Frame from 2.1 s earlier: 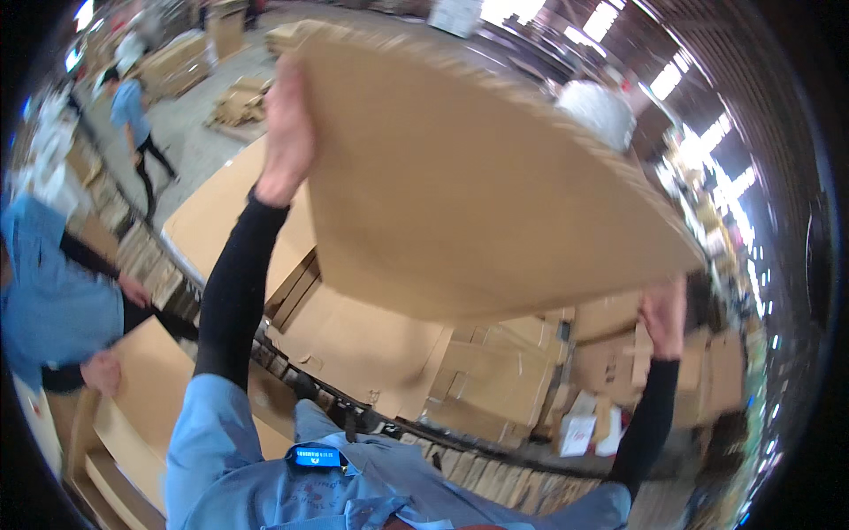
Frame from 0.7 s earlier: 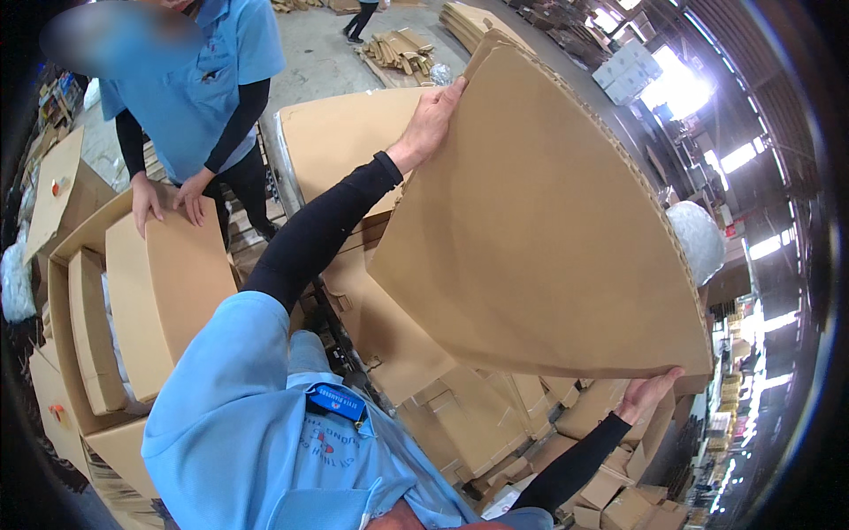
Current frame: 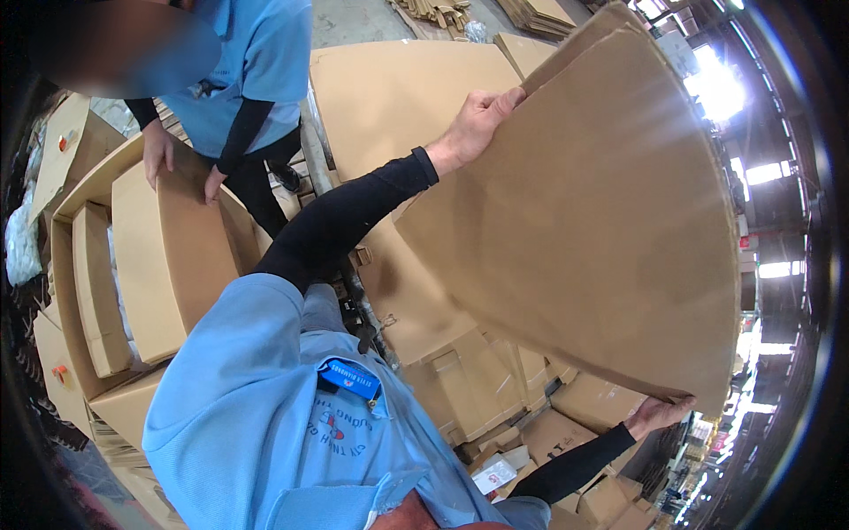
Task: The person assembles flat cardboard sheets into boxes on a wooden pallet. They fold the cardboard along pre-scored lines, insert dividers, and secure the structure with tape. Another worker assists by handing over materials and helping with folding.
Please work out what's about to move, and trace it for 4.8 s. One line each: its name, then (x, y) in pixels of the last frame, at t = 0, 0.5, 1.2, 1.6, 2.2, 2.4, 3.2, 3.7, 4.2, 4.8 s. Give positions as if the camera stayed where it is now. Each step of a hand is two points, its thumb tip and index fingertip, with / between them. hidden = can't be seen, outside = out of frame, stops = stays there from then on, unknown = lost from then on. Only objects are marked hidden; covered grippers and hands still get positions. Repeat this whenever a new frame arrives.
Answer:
bunch of honeycomb cardboard sheets: (590, 219) (593, 222) (597, 234) (590, 230) (575, 237) (576, 243) (603, 238) (628, 271) (620, 296) (680, 268)
torn honeycomb cardboard sheet: (405, 298) (405, 298) (405, 298) (405, 298) (405, 298) (405, 298) (405, 298) (403, 274) (398, 267) (502, 251)
left hand: (513, 89)/(531, 114) (503, 90)/(509, 106) (502, 79)/(526, 83) (521, 95)/(536, 103) (502, 98)/(516, 107) (503, 97)/(508, 112) (374, 177)/(369, 177) (366, 248)/(349, 236) (351, 226)/(335, 220) (437, 96)/(442, 99)
right hand: (695, 399)/(700, 381) (689, 389)/(699, 383) (685, 406)/(696, 396) (687, 405)/(697, 396) (679, 422)/(690, 411) (685, 419)/(694, 405) (697, 415)/(703, 398) (710, 422)/(717, 411) (707, 446)/(711, 437) unknown

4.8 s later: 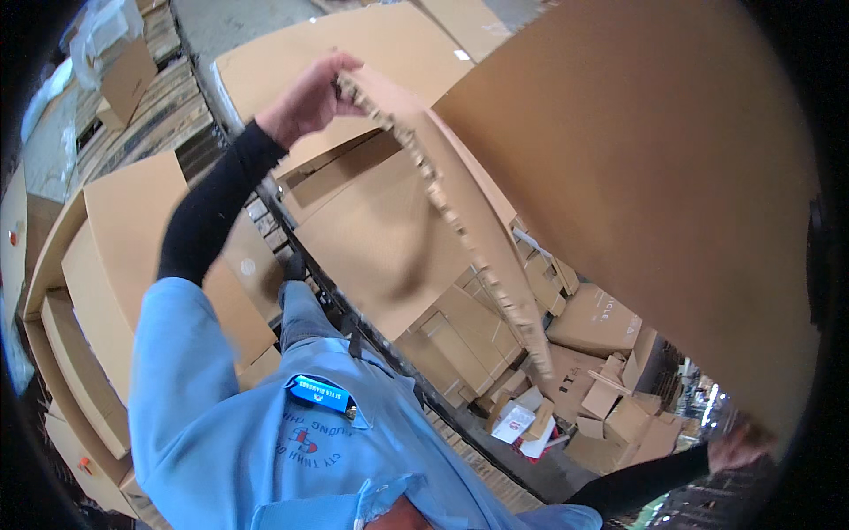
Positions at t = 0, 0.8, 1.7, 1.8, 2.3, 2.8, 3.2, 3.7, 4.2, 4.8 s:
bunch of honeycomb cardboard sheets: (650, 185) (563, 191) (552, 206) (550, 192) (512, 158) (554, 218) (566, 239) (522, 220) (456, 185) (517, 254)
thin flat cardboard sheet: (352, 79) (352, 79) (352, 79) (352, 79) (352, 79) (342, 81) (338, 70) (359, 9) (612, 43) (652, 262)
left hand: (352, 60)/(359, 62) outside outside outside (398, 9)/outside (289, 171)/(277, 175) (290, 150)/(283, 137) (298, 14)/(306, 5) unknown
right hand: (774, 433)/(778, 414) (659, 305)/(679, 303) (625, 313)/(648, 302) (621, 320)/(641, 312) (640, 344)/(658, 331) (664, 376)/(665, 359) (664, 381)/(667, 364) (653, 373)/(660, 355) (627, 349)/(648, 336) (619, 353)/(640, 341)

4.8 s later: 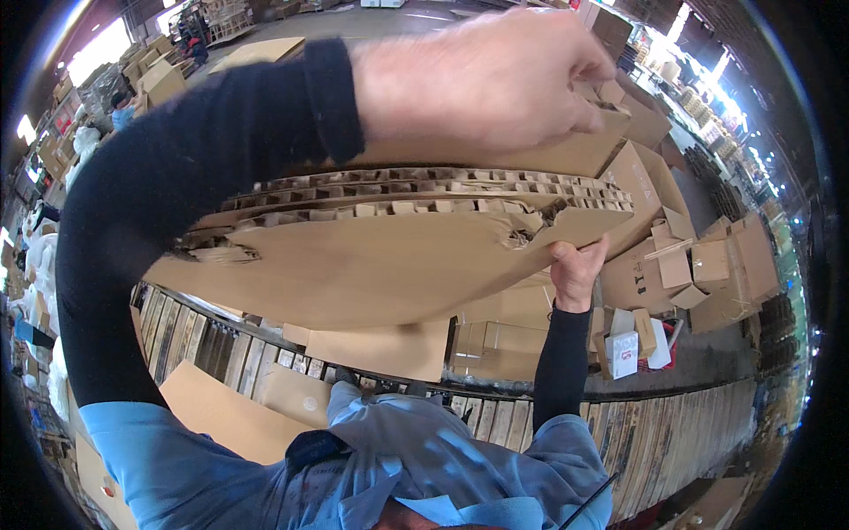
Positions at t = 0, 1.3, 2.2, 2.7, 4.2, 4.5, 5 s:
bunch of honeycomb cardboard sheets: (378, 258) (360, 253) (381, 247) (573, 226) (573, 323) (582, 330) (567, 325)
thin flat cardboard sheet: (491, 148) (361, 187) (280, 96) (202, 241) (231, 240) stops
plain cardboard sheet: (378, 351) (378, 351) (378, 351) (378, 351) (374, 276) (363, 267) (327, 202)
left hand: (624, 115)/(624, 95) (165, 275)/(178, 257) (90, 171)/(93, 156) (124, 310)/(122, 315) (327, 345)/(324, 351) (315, 322)/(317, 324) (205, 255)/(210, 250)
right hand: (551, 246)/(573, 213) (587, 230)/(603, 211) (629, 237)/(643, 217) (747, 228)/(759, 220) (695, 314)/(713, 312) (685, 324)/(706, 324) (670, 325)/(688, 319)

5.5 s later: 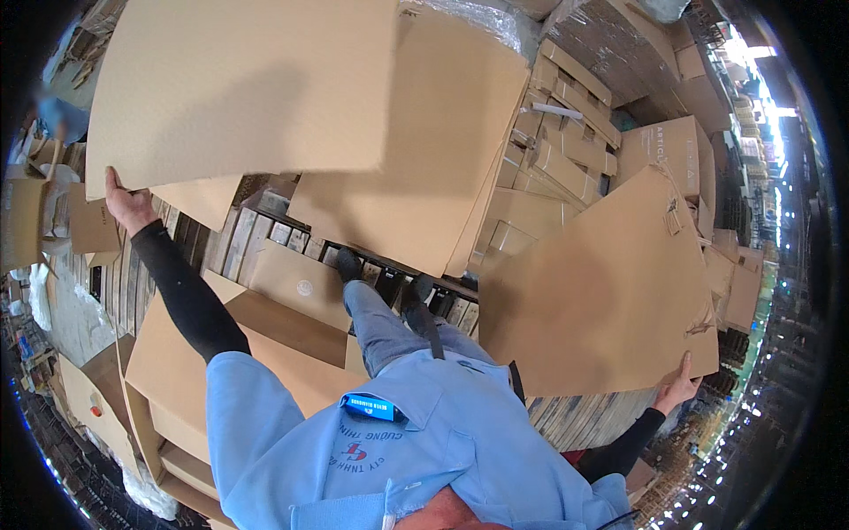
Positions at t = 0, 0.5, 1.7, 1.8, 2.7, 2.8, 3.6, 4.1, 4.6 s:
bunch of honeycomb cardboard sheets: (604, 298) (598, 291) (639, 293) (654, 279) (655, 33) outside (685, 155) (644, 239) (548, 182)
plain cardboard sheet: (245, 86) (218, 128) (205, 203) stops
smooth honeycomb cardboard sheet: (424, 166) (424, 166) (459, 158) (462, 155) (422, 110) (441, 88) hidden hidden hidden
left hand: (111, 172)/(119, 159) (141, 204)/(146, 208) (362, 223)/(335, 212) (366, 220)/(331, 200) (45, 146)/(64, 114) (56, 130)/(60, 89) unknown
right hand: (689, 355)/(698, 356) (687, 347)/(700, 348) (718, 351)/(730, 353) (728, 355)/(741, 356) (799, 247)/(806, 231) (781, 225)/(791, 203) (771, 271)/(779, 216) (744, 332)/(773, 245) (685, 320)/(717, 242)

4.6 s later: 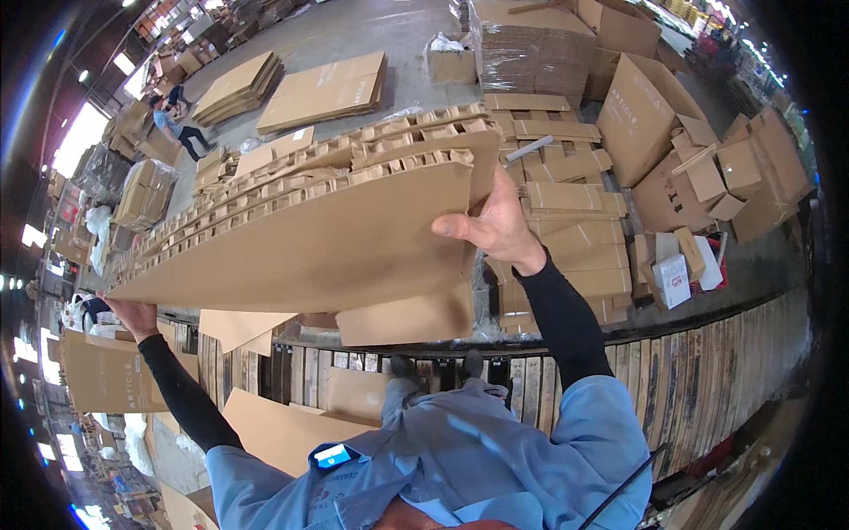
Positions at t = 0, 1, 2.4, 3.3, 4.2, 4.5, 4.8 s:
bunch of honeycomb cardboard sheets: (325, 225) (284, 213) (271, 170) (317, 224) (316, 215) (311, 184) (323, 220)
left hand: (101, 292)/(120, 261) (137, 266)/(145, 256) (128, 245)/(136, 227) (134, 309)/(142, 287) (85, 295)/(103, 273) (64, 305)/(81, 279) (143, 288)/(170, 262)
right hand: (440, 226)/(448, 143) (610, 96)/(606, 90) (706, 65)/(686, 41) (449, 193)/(471, 133) (435, 230)/(454, 155) (449, 211)/(466, 141) (461, 199)/(474, 154)

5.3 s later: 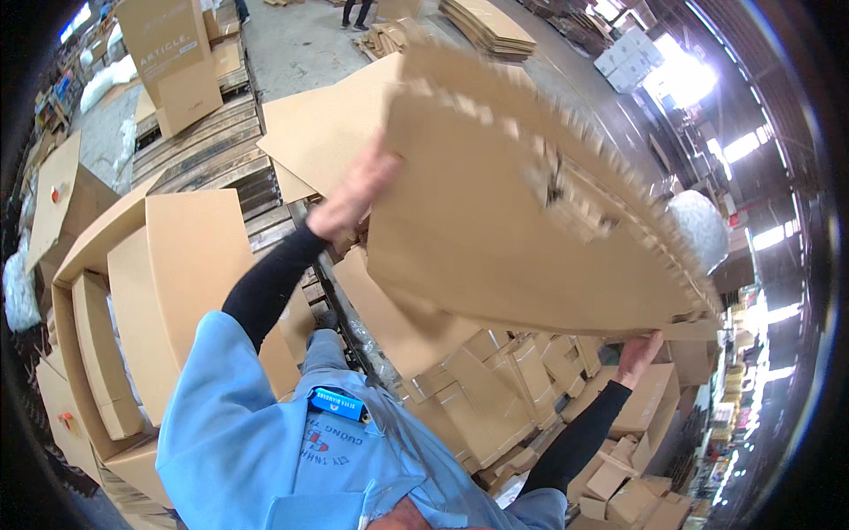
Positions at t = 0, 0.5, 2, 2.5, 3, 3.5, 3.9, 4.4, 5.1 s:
bunch of honeycomb cardboard sheets: (524, 219) (528, 230) (492, 253) (509, 261) (521, 229) (510, 204) (511, 218) (542, 200) (540, 216)
left hand: (387, 156)/(395, 127) (434, 247)/(405, 156) (376, 140)/(379, 142) (440, 83)/(447, 87) (427, 86)/(431, 85) unknown
right hand: (659, 333)/(662, 313) (688, 311)/(678, 292) (694, 285)/(692, 273) (662, 327)/(672, 316) (615, 329)/(627, 313) (492, 339)/(511, 328) (486, 320)/(515, 315) (534, 322)/(550, 303) (645, 350)/(655, 336)

